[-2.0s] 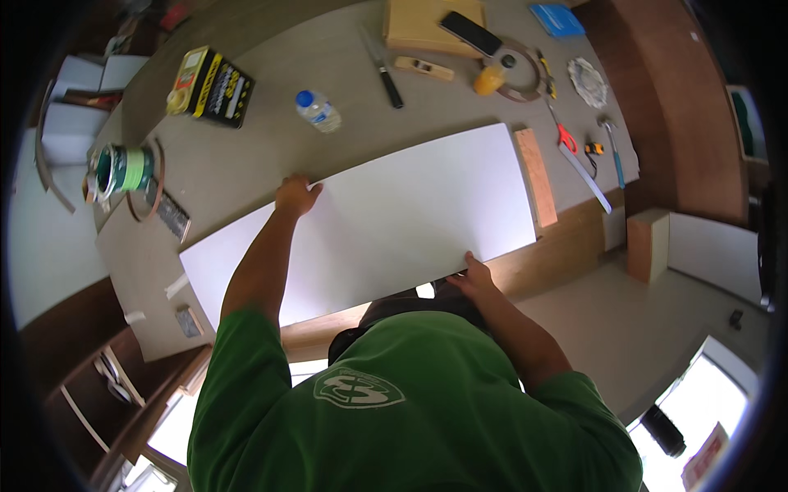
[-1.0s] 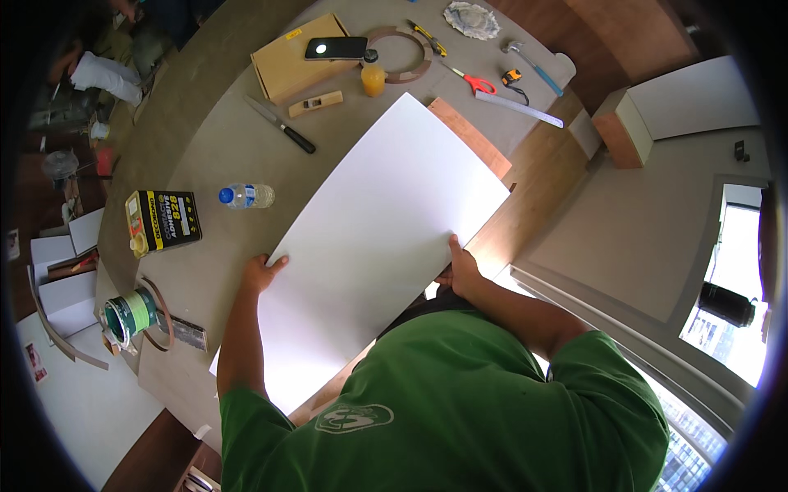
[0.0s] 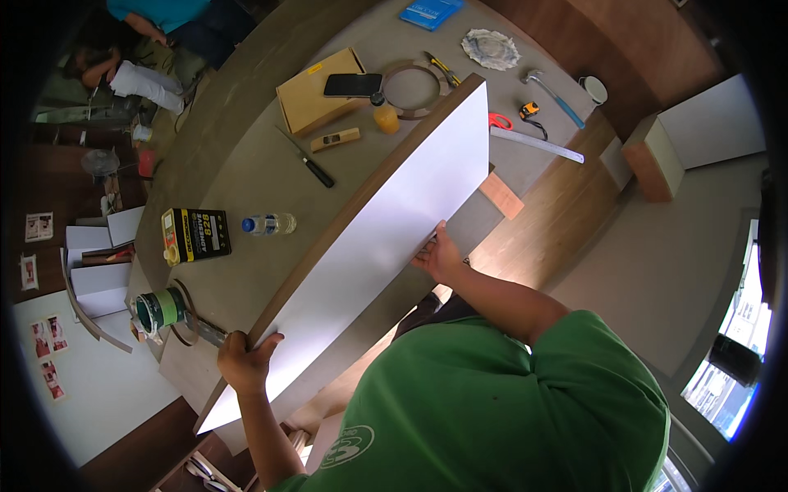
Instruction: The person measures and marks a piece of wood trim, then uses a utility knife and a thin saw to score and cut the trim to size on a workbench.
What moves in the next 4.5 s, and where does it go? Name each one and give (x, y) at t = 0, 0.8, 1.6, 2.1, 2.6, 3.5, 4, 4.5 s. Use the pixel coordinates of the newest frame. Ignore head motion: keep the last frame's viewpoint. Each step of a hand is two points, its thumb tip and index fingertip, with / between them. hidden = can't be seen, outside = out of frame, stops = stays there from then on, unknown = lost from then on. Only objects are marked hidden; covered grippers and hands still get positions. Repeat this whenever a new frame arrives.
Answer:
long white board with wood-trimmed edge: (363, 244) (364, 248) (354, 253) (379, 234) (407, 213) (419, 221) stops
yellow utility knife: (443, 69) (443, 69) (443, 69) (443, 69) (443, 69) (439, 71) (487, 81) (506, 125)
left hand: (285, 337)/(247, 350) (303, 331)/(268, 345) (291, 330)/(265, 338) (331, 285)/(303, 281) (405, 228)/(389, 220) (430, 230)/(415, 216) (429, 226)/(411, 213) (424, 222)/(410, 211)
right hand: (442, 220)/(419, 230) (447, 218)/(445, 228) (497, 229)/(499, 224) (510, 169)/(503, 156) (472, 90)/(472, 90) (450, 90)/(456, 91) (491, 111)/(486, 106) (502, 130)/(490, 135)

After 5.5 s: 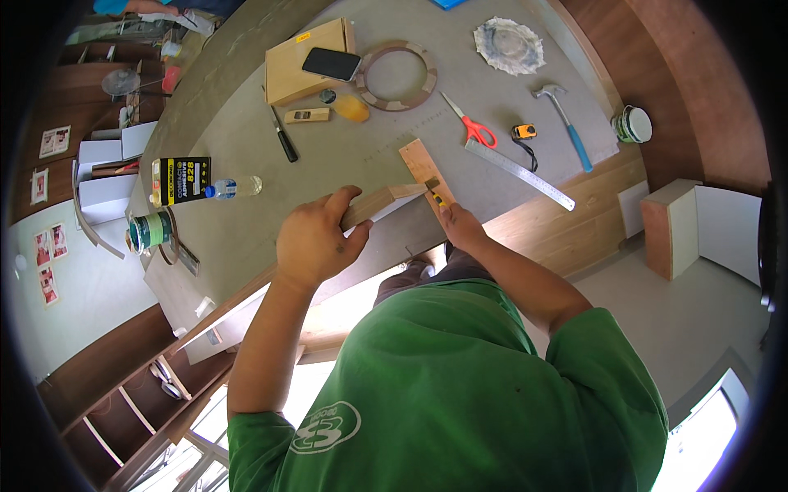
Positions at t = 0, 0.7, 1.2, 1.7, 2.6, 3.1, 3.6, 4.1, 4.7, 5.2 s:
long white board with wood-trimmed edge: (348, 220) (350, 214) (350, 212) (350, 213) (351, 221) (361, 231) stops
yellow utility knife: (440, 203) (438, 201) (439, 203) (444, 214) (443, 210) (442, 210) (457, 214) (454, 208) (444, 208) (443, 205)
left hand: (364, 226)/(354, 194) (364, 224)/(355, 194) (363, 221)/(354, 191) (365, 221)/(354, 190) (366, 225)/(357, 195) (372, 237)/(366, 208) stops
right hand: (442, 206)/(449, 214) (441, 205)/(447, 214) (441, 207)/(448, 216) (447, 218)/(454, 225) (445, 214)/(453, 221) (444, 215)/(450, 221) (459, 218)/(460, 228) (458, 211)/(462, 222) (448, 214)/(455, 224) (446, 210)/(452, 222)

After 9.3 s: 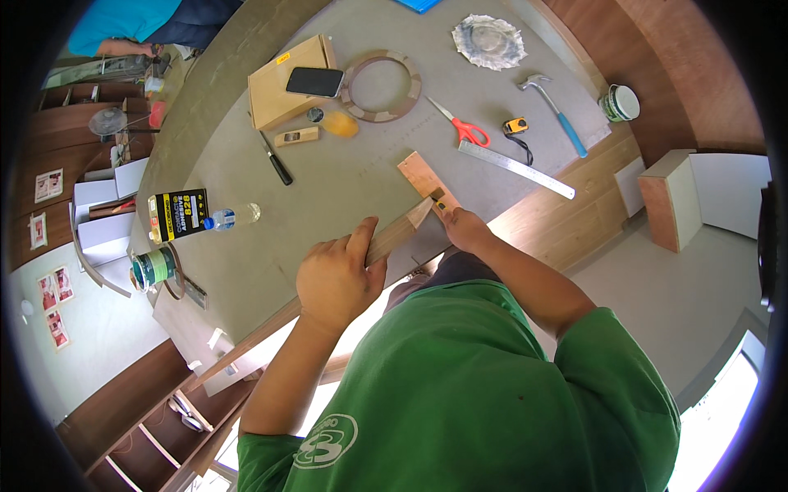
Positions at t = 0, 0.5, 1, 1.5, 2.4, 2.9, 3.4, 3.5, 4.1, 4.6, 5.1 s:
long white board with wood-trimmed edge: (374, 248) (373, 249) (372, 247) (366, 248) (369, 249) (372, 247) (299, 306) (298, 307) (289, 304) (278, 329) (354, 253)
yellow utility knife: (442, 207) (446, 210) (451, 213) (448, 154) (458, 154) stops
small brown trim offcut: (437, 193) (437, 193) (437, 193) (437, 193) (437, 189) (530, 241) hidden hidden hidden hidden (521, 246)
left hand: (380, 255)/(371, 221) (380, 257)/(371, 221) (380, 254)/(369, 217) (376, 251)/(364, 216) (380, 254)/(366, 218) (382, 250)/(369, 213) (391, 256)/(365, 217) (392, 254)/(366, 218) (382, 248)/(357, 225) stops
right hand: (444, 212)/(453, 222) (448, 219)/(456, 227) (453, 223)/(464, 230) (447, 164)/(453, 154) (441, 189)/(444, 189) (540, 224)/(543, 228) (479, 218)/(475, 193) (446, 223)/(435, 186) (413, 225)/(404, 193) (345, 371)/(320, 354) (307, 433)/(312, 411)

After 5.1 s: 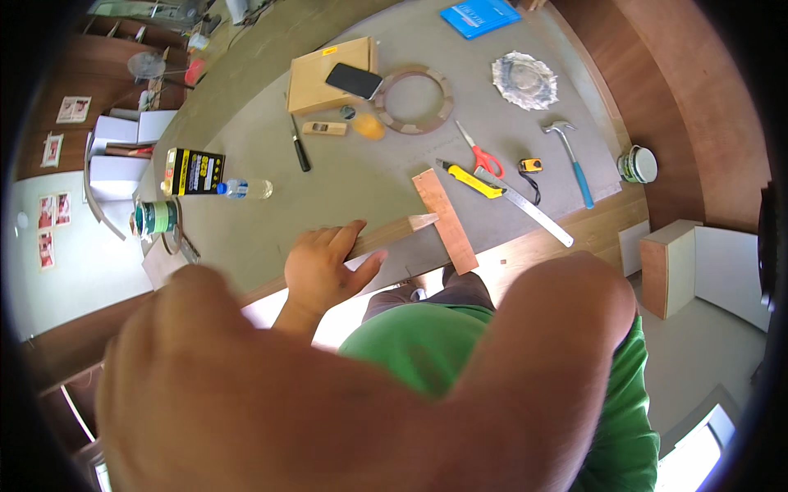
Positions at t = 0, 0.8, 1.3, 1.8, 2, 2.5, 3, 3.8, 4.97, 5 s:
long white board with wood-trimmed edge: (355, 247) (358, 255) (356, 255) (357, 252) (356, 252) (356, 251) (356, 250) (355, 253) (304, 283) (304, 283)
yellow utility knife: (473, 181) (473, 181) (473, 181) (473, 181) (473, 181) (473, 181) (473, 181) (470, 178) (433, 235) (433, 235)
left hand: (375, 255)/(359, 226) (379, 261)/(362, 234) (378, 259)/(362, 233) (377, 257)/(361, 231) (377, 257)/(361, 231) (377, 257)/(361, 229) (376, 255)/(361, 229) (378, 256)/(362, 228) (419, 253)/(391, 217) (420, 253)/(392, 216)
right hand: (279, 387)/(290, 366) (465, 247)/(460, 241) (428, 250)/(414, 230) (422, 244)/(410, 223) (421, 240)/(412, 223) (419, 238)/(421, 234) (469, 204)/(468, 197) (462, 182)/(460, 169) (430, 245)/(418, 214) (429, 246)/(418, 213)

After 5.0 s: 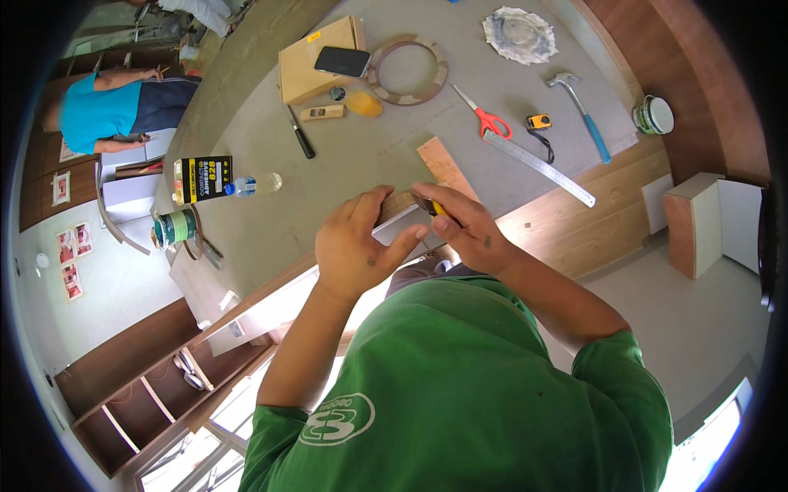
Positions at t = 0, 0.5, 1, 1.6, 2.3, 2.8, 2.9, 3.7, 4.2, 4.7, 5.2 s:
yellow utility knife: (435, 207) (425, 204) (421, 200) (417, 194) (417, 194) (417, 196) (418, 195) (422, 198) (420, 196) (417, 196) (416, 191)
left hand: (424, 227)/(391, 192) (423, 220)/(386, 190) (424, 220)/(384, 190) (422, 218)/(380, 187) (419, 215)/(381, 188) (424, 218)/(384, 196) (422, 218)/(384, 193) (422, 217)/(387, 195) (417, 210)/(386, 200) (415, 209)/(383, 200) (410, 197)/(380, 203)
right hand: (433, 219)/(418, 186) (420, 222)/(408, 182) (424, 218)/(409, 182) (421, 217)/(409, 179) (419, 217)/(407, 183) (423, 220)/(409, 184) (422, 220)/(409, 184) (423, 220)/(410, 186) (419, 215)/(409, 183) (415, 214)/(406, 178) (412, 207)/(406, 175)

